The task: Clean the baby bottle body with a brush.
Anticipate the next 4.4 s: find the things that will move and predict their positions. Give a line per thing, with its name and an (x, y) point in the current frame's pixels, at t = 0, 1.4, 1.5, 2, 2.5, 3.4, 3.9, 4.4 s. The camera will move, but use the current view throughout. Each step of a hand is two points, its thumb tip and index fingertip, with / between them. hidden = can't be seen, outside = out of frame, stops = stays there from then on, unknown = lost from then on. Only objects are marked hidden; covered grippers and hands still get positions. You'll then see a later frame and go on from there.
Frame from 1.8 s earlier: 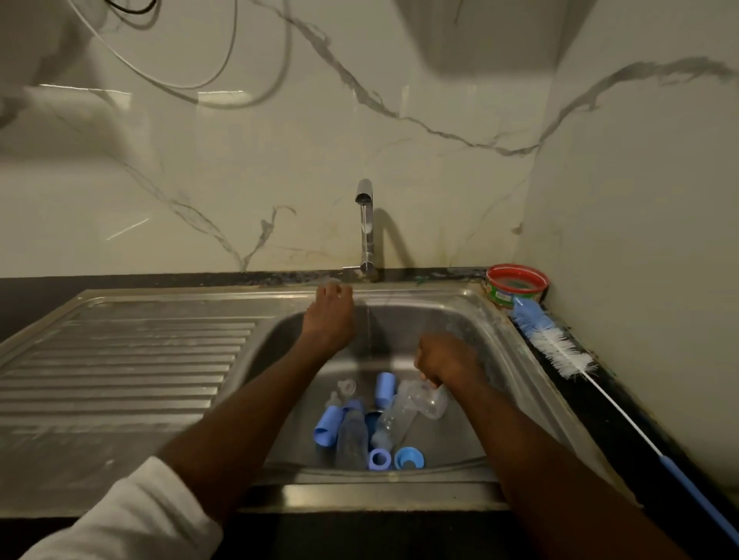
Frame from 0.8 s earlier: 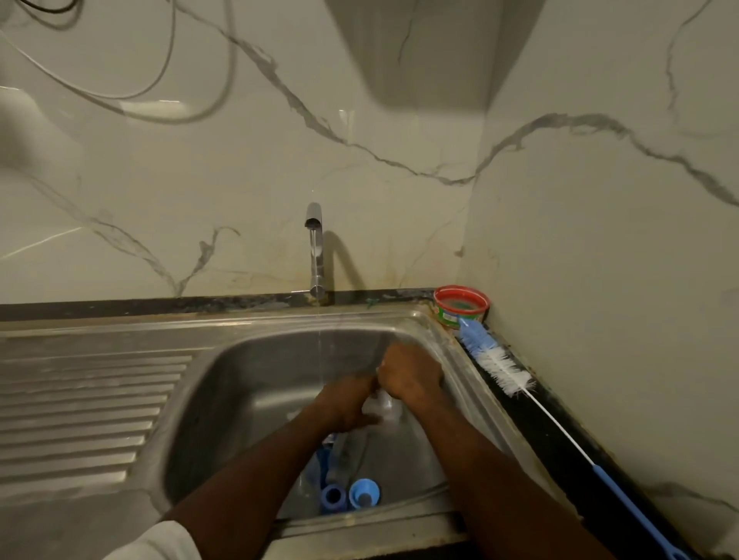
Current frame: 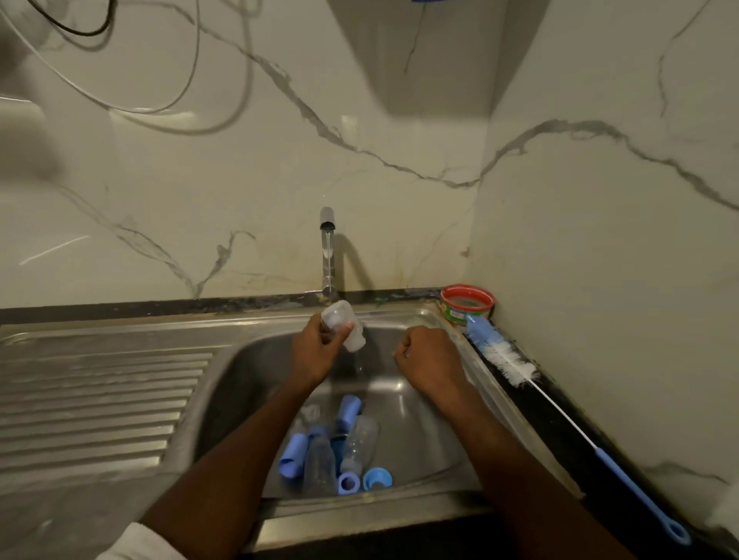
blue and white bottle brush: (513, 364) (375, 316) (370, 317) (361, 313) (360, 312) (370, 313) (366, 313) (378, 306)
left hand: (348, 326)/(336, 316) (348, 334)/(336, 322) (349, 331)/(337, 319) (348, 331)/(339, 317) (358, 338)/(351, 319) (355, 328)/(347, 310) (346, 327)/(336, 308) (351, 327)/(346, 312)
right hand: (400, 347)/(406, 355) (385, 321)/(393, 318) (382, 325)/(388, 320) (378, 327)/(380, 314) (377, 325)/(379, 313) (381, 321)/(385, 313) (379, 325)/(383, 311) (391, 318)/(394, 309)

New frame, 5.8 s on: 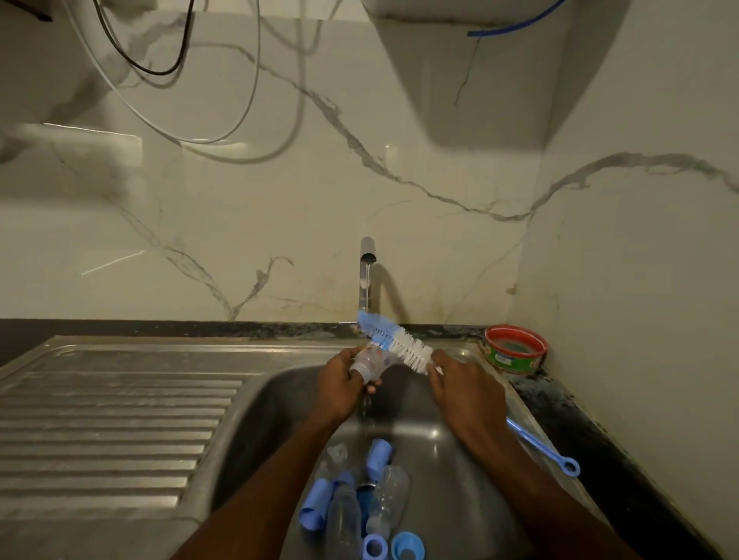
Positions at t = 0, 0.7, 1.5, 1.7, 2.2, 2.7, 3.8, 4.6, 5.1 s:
small clear baby bottle body: (373, 361) (365, 362) (362, 341) (369, 352) (359, 361) (360, 352) (368, 366) (370, 360) (362, 361)
blue and white bottle brush: (415, 352) (427, 350) (397, 367) (415, 352) (405, 372) (397, 378) (400, 381) (395, 382) (408, 361)
left hand: (370, 366)/(369, 352) (367, 367)/(362, 358) (356, 352)/(362, 361) (363, 352)/(371, 354) (351, 364)/(349, 349) (359, 368)/(356, 358) (368, 373)/(361, 358) (366, 363)/(366, 359) (363, 364)/(359, 353)
right hand: (429, 359)/(432, 352) (441, 360)/(444, 350) (413, 375)/(414, 365) (430, 364)/(432, 357) (420, 380)/(423, 372) (415, 384)/(417, 373) (416, 388)/(417, 373) (412, 388)/(413, 378) (423, 366)/(425, 364)

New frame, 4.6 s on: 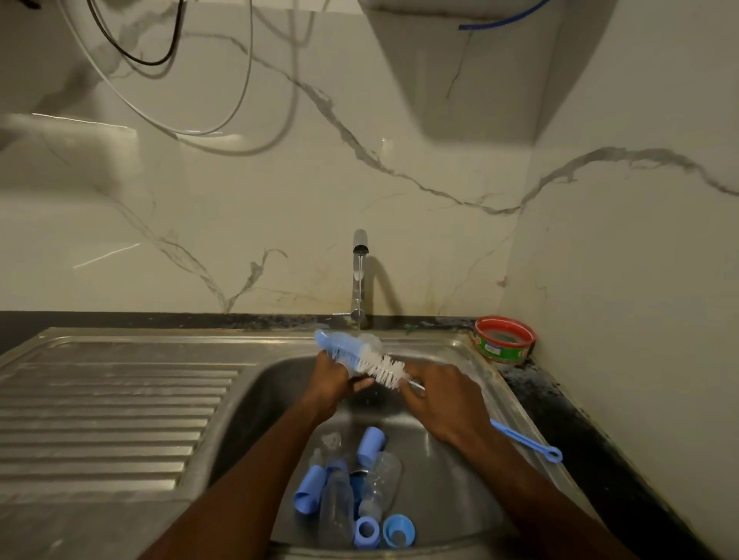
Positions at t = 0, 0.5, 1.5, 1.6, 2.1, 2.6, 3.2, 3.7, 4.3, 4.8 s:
small clear baby bottle body: (363, 350) (355, 351) (357, 346) (358, 335) (362, 338) (366, 346) (355, 343) (365, 361) (357, 362) (360, 363)
blue and white bottle brush: (387, 371) (399, 350) (405, 348) (389, 366) (392, 360) (415, 348) (415, 335) (411, 350) (410, 353) (402, 361)
left hand: (359, 353)/(359, 349) (356, 354)/(352, 343) (362, 347)/(356, 329) (349, 348)/(348, 340) (346, 356)/(345, 346) (356, 344)/(363, 332) (354, 336)/(351, 334) (371, 351)/(370, 351) (367, 354)/(357, 344) (377, 372)/(361, 359)
right hand: (403, 376)/(404, 367) (414, 355)/(416, 353) (417, 356)/(423, 356) (402, 370)/(407, 368) (405, 365)/(410, 362) (426, 356)/(433, 352) (430, 347)/(436, 335) (432, 353)/(429, 345) (428, 360)/(426, 346) (417, 369)/(418, 351)

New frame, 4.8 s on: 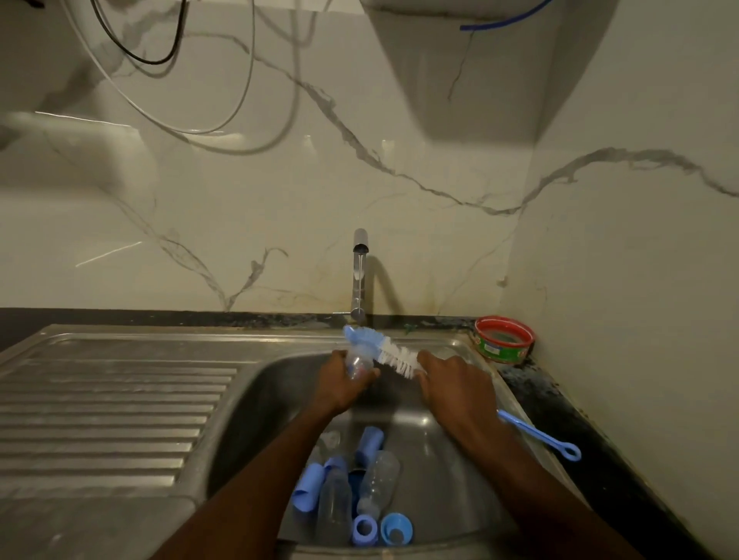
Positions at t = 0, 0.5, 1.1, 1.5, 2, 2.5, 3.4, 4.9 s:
small clear baby bottle body: (359, 363) (364, 363) (371, 368) (369, 366) (366, 369) (360, 346) (361, 346) (374, 351)
blue and white bottle brush: (402, 360) (399, 358) (393, 355) (389, 352) (393, 358) (414, 343) (406, 342) (405, 343)
left hand: (376, 371)/(360, 358) (376, 376)/(356, 349) (383, 383)/(369, 354) (379, 372)/(363, 359) (378, 377)/(367, 356) (379, 360)/(360, 332) (375, 360)/(367, 331) (394, 367)/(372, 339)
right hand: (416, 368)/(418, 350) (414, 369)/(416, 352) (408, 369)/(410, 350) (407, 371)/(409, 352) (408, 367)/(413, 356) (424, 349)/(434, 352) (419, 347)/(422, 333) (410, 353)/(420, 327)

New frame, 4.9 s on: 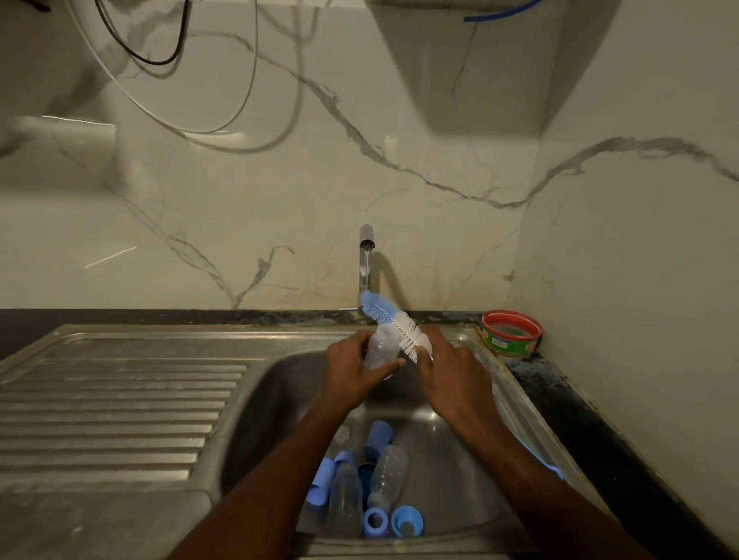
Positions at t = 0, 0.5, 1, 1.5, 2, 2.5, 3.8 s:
small clear baby bottle body: (382, 346) (370, 349) (382, 347) (382, 348) (363, 340) (368, 348) (368, 353)
blue and white bottle brush: (412, 337) (400, 348) (414, 337) (405, 345) (400, 344) (394, 341) (401, 347)
left hand: (402, 362)/(380, 334) (387, 360)/(369, 344) (392, 357)/(389, 351) (400, 361)/(374, 341) (381, 350)/(357, 336) (388, 357)/(372, 340) (380, 350)/(373, 347)
right hand: (418, 347)/(428, 322) (407, 354)/(415, 329) (423, 346)/(432, 324) (412, 353)/(423, 332) (408, 354)/(415, 330) (412, 356)/(407, 314) (413, 358)/(420, 335)

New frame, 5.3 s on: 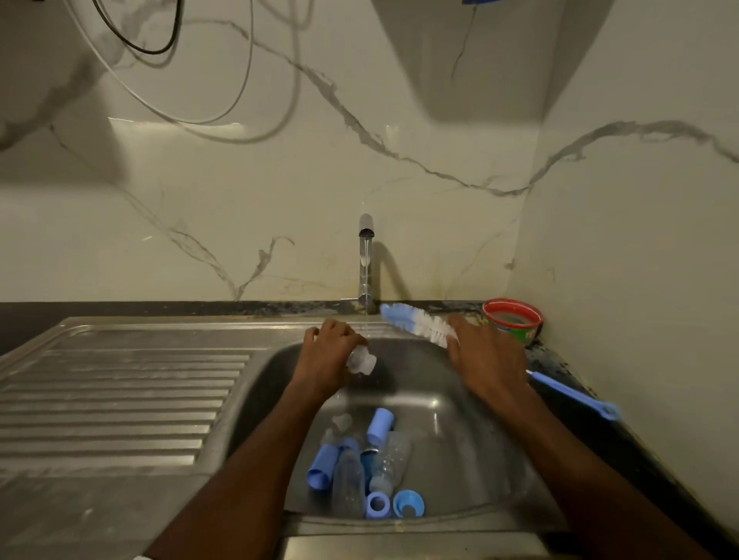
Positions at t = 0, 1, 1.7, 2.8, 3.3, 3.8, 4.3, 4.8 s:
small clear baby bottle body: (356, 358) (363, 332) (365, 343) (358, 337) (361, 345) (362, 345) (365, 360) (371, 370)
blue and white bottle brush: (436, 330) (419, 346) (418, 352) (411, 350) (415, 357) (411, 356) (408, 365) (412, 376)
left hand: (355, 367)/(364, 336) (369, 345)/(367, 308) (374, 357)/(373, 320) (363, 347)/(363, 310) (368, 356)/(368, 320) (368, 359)/(367, 323) (371, 374)/(373, 336) (379, 385)/(385, 352)
right hand: (449, 330)/(452, 317) (431, 345)/(436, 340) (423, 350)/(428, 342) (416, 347)/(422, 343) (422, 353)/(424, 344) (416, 354)/(422, 352) (412, 360)/(418, 355) (413, 371)/(416, 366)

